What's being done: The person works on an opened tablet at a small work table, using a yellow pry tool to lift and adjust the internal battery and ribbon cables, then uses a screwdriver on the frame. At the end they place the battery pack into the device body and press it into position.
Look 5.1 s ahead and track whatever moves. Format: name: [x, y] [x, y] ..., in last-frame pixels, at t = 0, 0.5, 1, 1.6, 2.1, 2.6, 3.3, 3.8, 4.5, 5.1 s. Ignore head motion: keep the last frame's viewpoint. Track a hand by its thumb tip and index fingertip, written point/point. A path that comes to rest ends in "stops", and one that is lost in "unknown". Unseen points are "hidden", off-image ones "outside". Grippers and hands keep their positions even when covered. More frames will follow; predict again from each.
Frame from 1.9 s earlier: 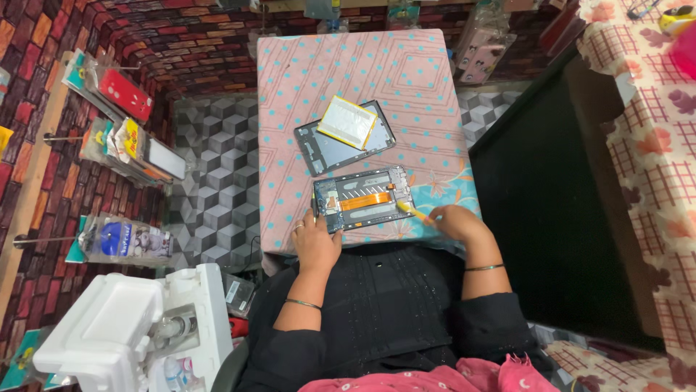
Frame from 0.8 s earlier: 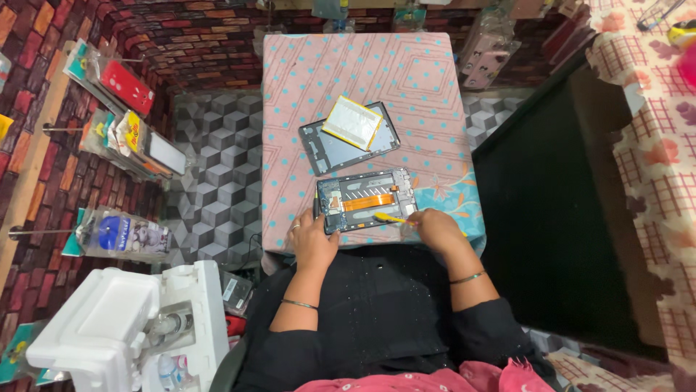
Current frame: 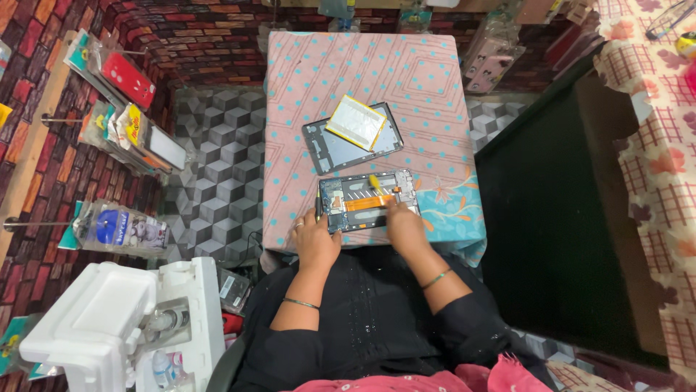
yellow and pink toothbrush: [384, 200] [393, 194] [353, 198] [347, 208] [355, 208] [357, 229] [367, 233] [403, 232] [419, 232] [434, 222]
right hand: [392, 213]/[393, 197] [395, 202]/[399, 192] [359, 210]/[357, 197] [358, 216]/[356, 209] [368, 219]/[363, 211] [376, 234]/[366, 226] [382, 241]/[376, 233] [415, 238]/[409, 232] [432, 238]/[424, 232] [442, 228]/[440, 221]

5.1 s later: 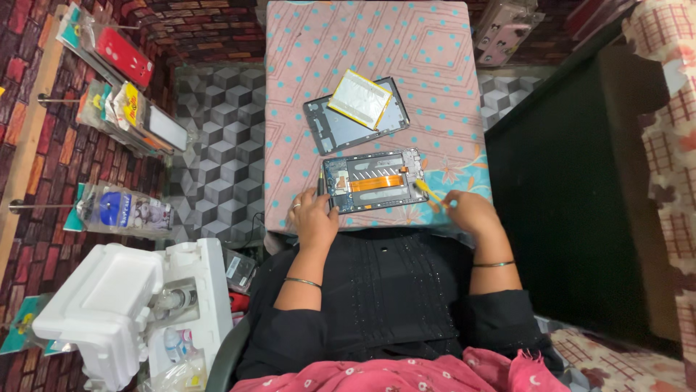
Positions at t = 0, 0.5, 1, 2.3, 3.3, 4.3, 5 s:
yellow and pink toothbrush: [440, 203] [441, 178] [431, 177] stops
left hand: [336, 210]/[328, 197] [341, 218]/[338, 207] [338, 219]/[336, 208] [341, 217]/[341, 209] [330, 220]/[332, 212] stops
right hand: [449, 209]/[447, 201] [440, 182]/[443, 170] [431, 183]/[430, 168] stops

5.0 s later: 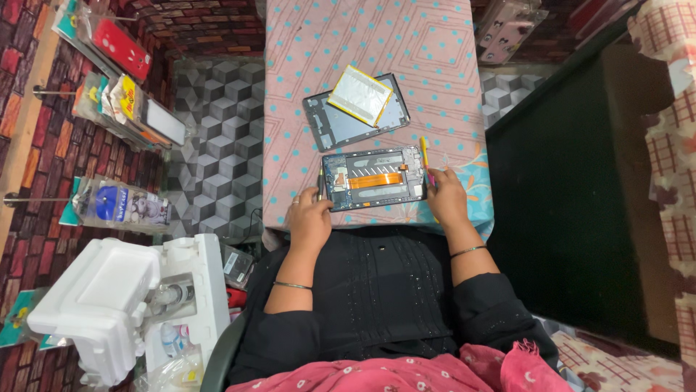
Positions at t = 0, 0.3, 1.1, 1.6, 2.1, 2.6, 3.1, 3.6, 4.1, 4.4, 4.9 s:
small black and green screwdriver: [321, 184] [321, 184] [323, 185] [319, 188] [355, 199] [356, 210] [364, 205] [374, 193] [363, 195] stops
left hand: [325, 212]/[330, 206] [327, 213]/[329, 206] [330, 217]/[333, 208] [319, 209]/[314, 193] [349, 210]/[345, 203] [353, 213]/[352, 212] [345, 203]/[346, 198] [343, 212]/[343, 204] [341, 215]/[345, 207] [338, 216]/[344, 209] [344, 212]/[347, 208]
right hand: [429, 185]/[429, 167] [431, 189]/[428, 169] [424, 197]/[423, 176] [423, 198]/[422, 173] [377, 211]/[368, 197] [367, 219]/[357, 205] [377, 206]/[370, 194] [370, 199]/[386, 170] [359, 202]/[374, 183] [356, 201]/[368, 183] [355, 203]/[366, 184]

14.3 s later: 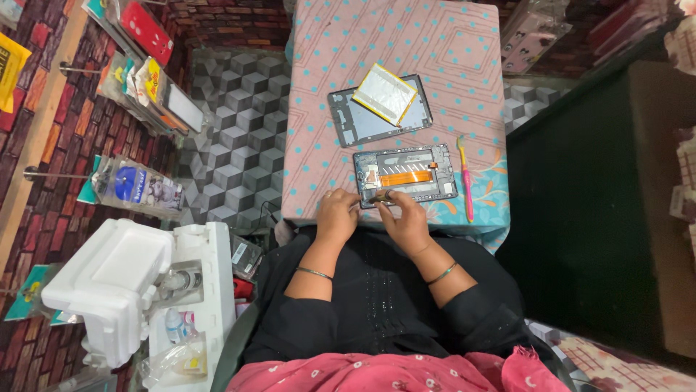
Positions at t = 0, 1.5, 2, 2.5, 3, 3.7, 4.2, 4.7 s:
right hand: [378, 206]/[389, 197] [372, 204]/[384, 192] [375, 201]/[391, 187] [373, 204]/[384, 191] [371, 205]/[380, 196] [378, 203]/[388, 186] [385, 198]/[397, 180] [381, 199]/[390, 183]

